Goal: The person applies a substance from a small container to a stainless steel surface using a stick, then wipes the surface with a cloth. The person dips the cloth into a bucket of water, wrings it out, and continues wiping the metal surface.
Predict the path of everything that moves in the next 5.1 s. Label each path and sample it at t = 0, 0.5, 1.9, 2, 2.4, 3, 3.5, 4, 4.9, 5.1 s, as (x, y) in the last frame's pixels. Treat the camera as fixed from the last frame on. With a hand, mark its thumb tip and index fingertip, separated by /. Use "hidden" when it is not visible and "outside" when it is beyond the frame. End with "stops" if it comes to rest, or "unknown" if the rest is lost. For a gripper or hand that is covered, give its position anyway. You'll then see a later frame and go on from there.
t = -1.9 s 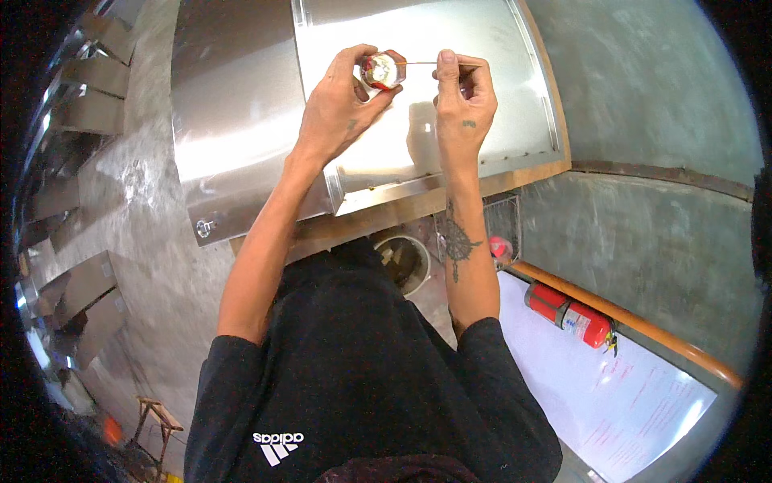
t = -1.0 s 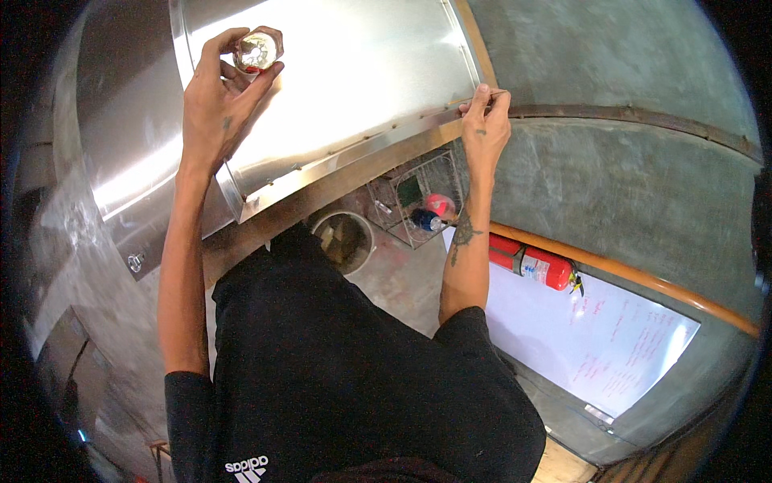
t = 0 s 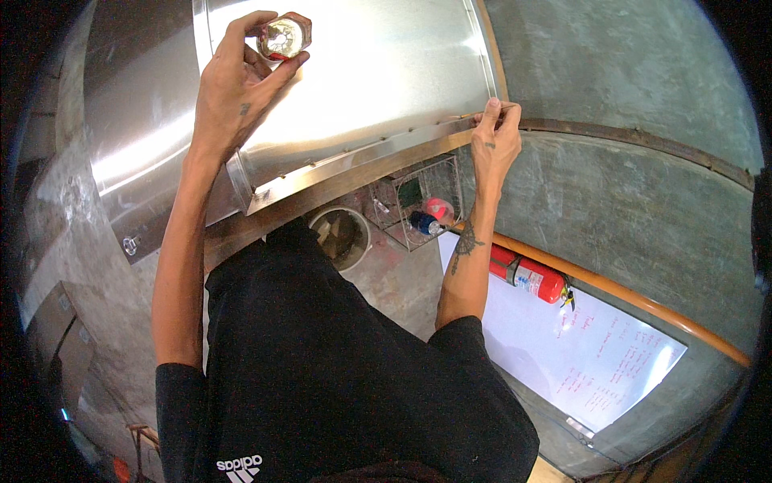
thin wooden stick: (481, 115) (480, 115) (328, 22) (337, 21) (507, 74) (501, 110) (497, 112) (497, 113) (343, 32) (312, 25)
right hand: (493, 100)/(490, 113) (492, 100)/(489, 111) (330, 12)/(338, 25) (348, 7)/(351, 22) (522, 69)/(512, 77) (510, 96)/(509, 109) (509, 99)/(508, 109) (506, 99)/(508, 110) (358, 27)/(364, 35) (320, 14)/(327, 24)

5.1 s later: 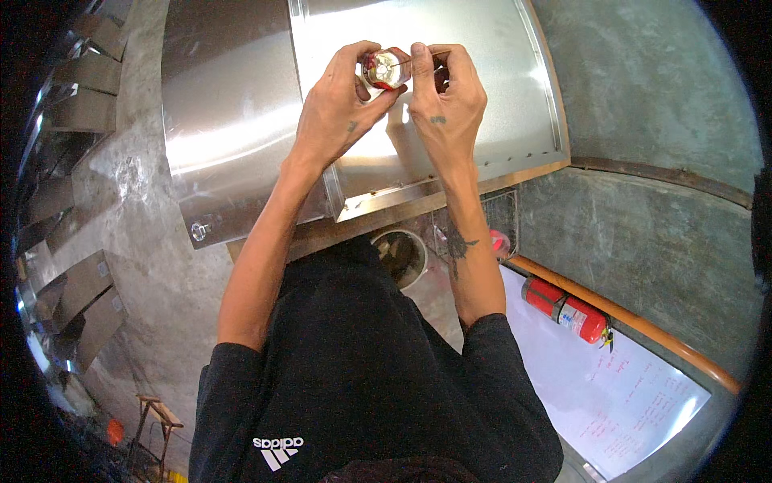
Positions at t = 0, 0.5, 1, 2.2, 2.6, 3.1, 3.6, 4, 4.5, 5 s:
thin wooden stick: (413, 60) (529, 104) (576, 158) (570, 153) (575, 156) (520, 118) (417, 68) (488, 88) (573, 173) (572, 168)
right hand: (421, 51)/(425, 61) (542, 104)/(535, 108) (585, 148)/(580, 155) (577, 146)/(575, 155) (583, 150)/(580, 156) (530, 117)/(527, 118) (422, 60)/(425, 67) (504, 89)/(496, 96) (586, 171)/(575, 172) (583, 164)/(573, 166)

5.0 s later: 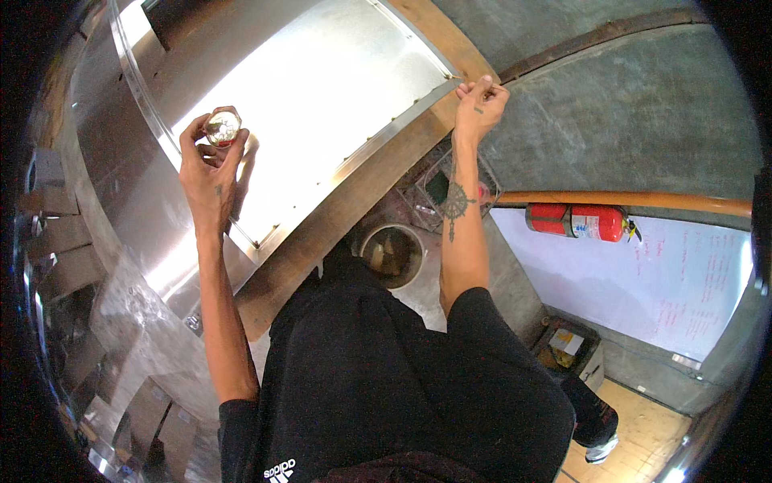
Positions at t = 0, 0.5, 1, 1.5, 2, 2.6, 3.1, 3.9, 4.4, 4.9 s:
thin wooden stick: (480, 87) (479, 85) (481, 86) (481, 86) (481, 87) (484, 87) (470, 84) (259, 103) (490, 103) (480, 103)
right hand: (487, 76)/(482, 84) (487, 76)/(483, 84) (487, 77)/(484, 84) (488, 77)/(484, 85) (487, 77)/(484, 85) (488, 78)/(485, 86) (459, 72)/(458, 78) (259, 97)/(267, 101) (496, 97)/(487, 101) (495, 99)/(484, 100)

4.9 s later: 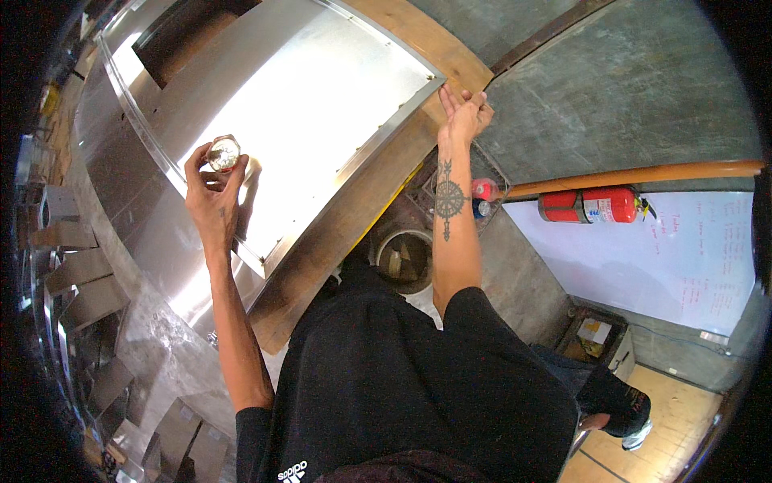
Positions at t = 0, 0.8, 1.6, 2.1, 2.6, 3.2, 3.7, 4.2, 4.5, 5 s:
small red cut-can container: (223, 153) (224, 153) (226, 153) (231, 153) (278, 329) (204, 410) (157, 407) (114, 335) (118, 298) (179, 272)
thin wooden stick: (470, 99) (469, 98) (469, 111) (460, 174) (287, 333) (197, 413) (152, 396) (114, 324) (122, 294) hidden
left hand: (243, 162)/(212, 146) (242, 162)/(213, 145) (244, 161)/(213, 144) (255, 165)/(220, 142) (298, 337)/(255, 317) (220, 416)/(190, 403) (164, 409)/(149, 401) (121, 339)/(108, 327) (125, 304)/(116, 287) (181, 281)/(183, 265)
right hand: (484, 92)/(475, 95) (482, 91)/(470, 95) (483, 110)/(475, 114) (480, 177)/(472, 178) (299, 333)/(304, 320) (189, 414)/(184, 391) (177, 372)/(182, 363) (140, 304)/(141, 300) (164, 298)/(167, 293) (180, 342)/(190, 344)

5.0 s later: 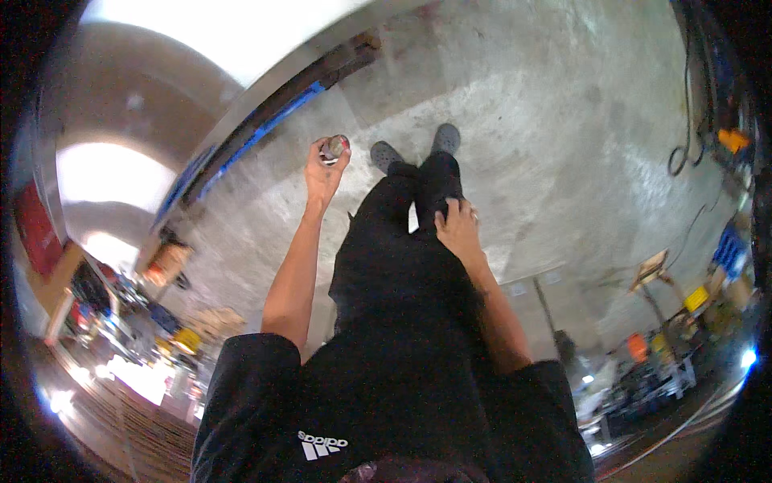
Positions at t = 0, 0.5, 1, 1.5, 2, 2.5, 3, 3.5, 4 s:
small red cut-can container: (334, 149) (327, 57) hidden hidden hidden hidden hidden hidden hidden
left hand: (349, 149)/(328, 139) (344, 58)/(326, 53) (353, 46)/(336, 44) (370, 90)/(364, 86) (502, 87)/(501, 83) (601, 66)/(577, 65) outside outside outside
right hand: (439, 213)/(450, 198) (456, 214)/(472, 200) (466, 208)/(481, 194) (461, 203)/(475, 191) (544, 172)/(547, 168) (638, 84)/(642, 95) outside outside unknown

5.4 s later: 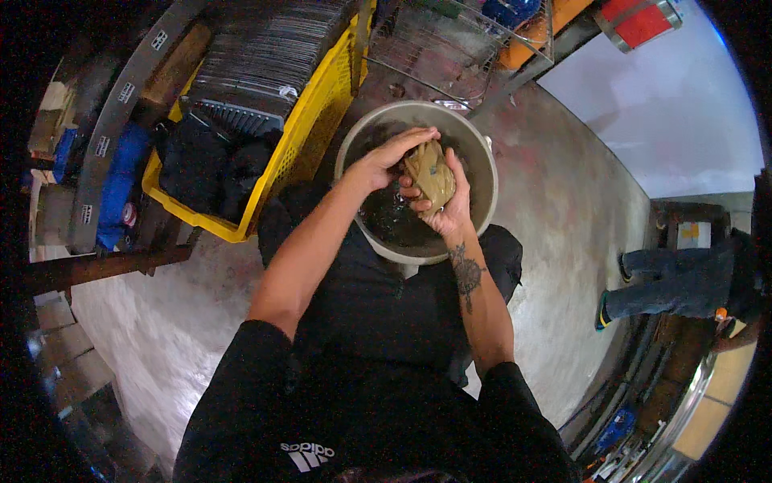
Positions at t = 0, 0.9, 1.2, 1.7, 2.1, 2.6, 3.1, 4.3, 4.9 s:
tan cloth: (429, 174) (413, 188) (430, 177) (413, 191) (404, 179) (422, 175) (416, 178) (431, 188) (415, 178)
left hand: (432, 134)/(438, 135) (422, 162)/(411, 178) (437, 129)/(446, 148) (430, 146)/(433, 156) (404, 152)/(406, 155) (436, 131)/(447, 136) (441, 137)/(434, 155) (441, 127)/(453, 134) (426, 132)/(431, 144)
right hand: (452, 150)/(416, 153) (403, 199)/(417, 188) (428, 163)/(409, 176) (394, 186)/(399, 195) (399, 194)/(408, 188) (427, 168)/(407, 168) (396, 185)/(400, 190) (426, 165)/(416, 184) (398, 187)/(402, 188)

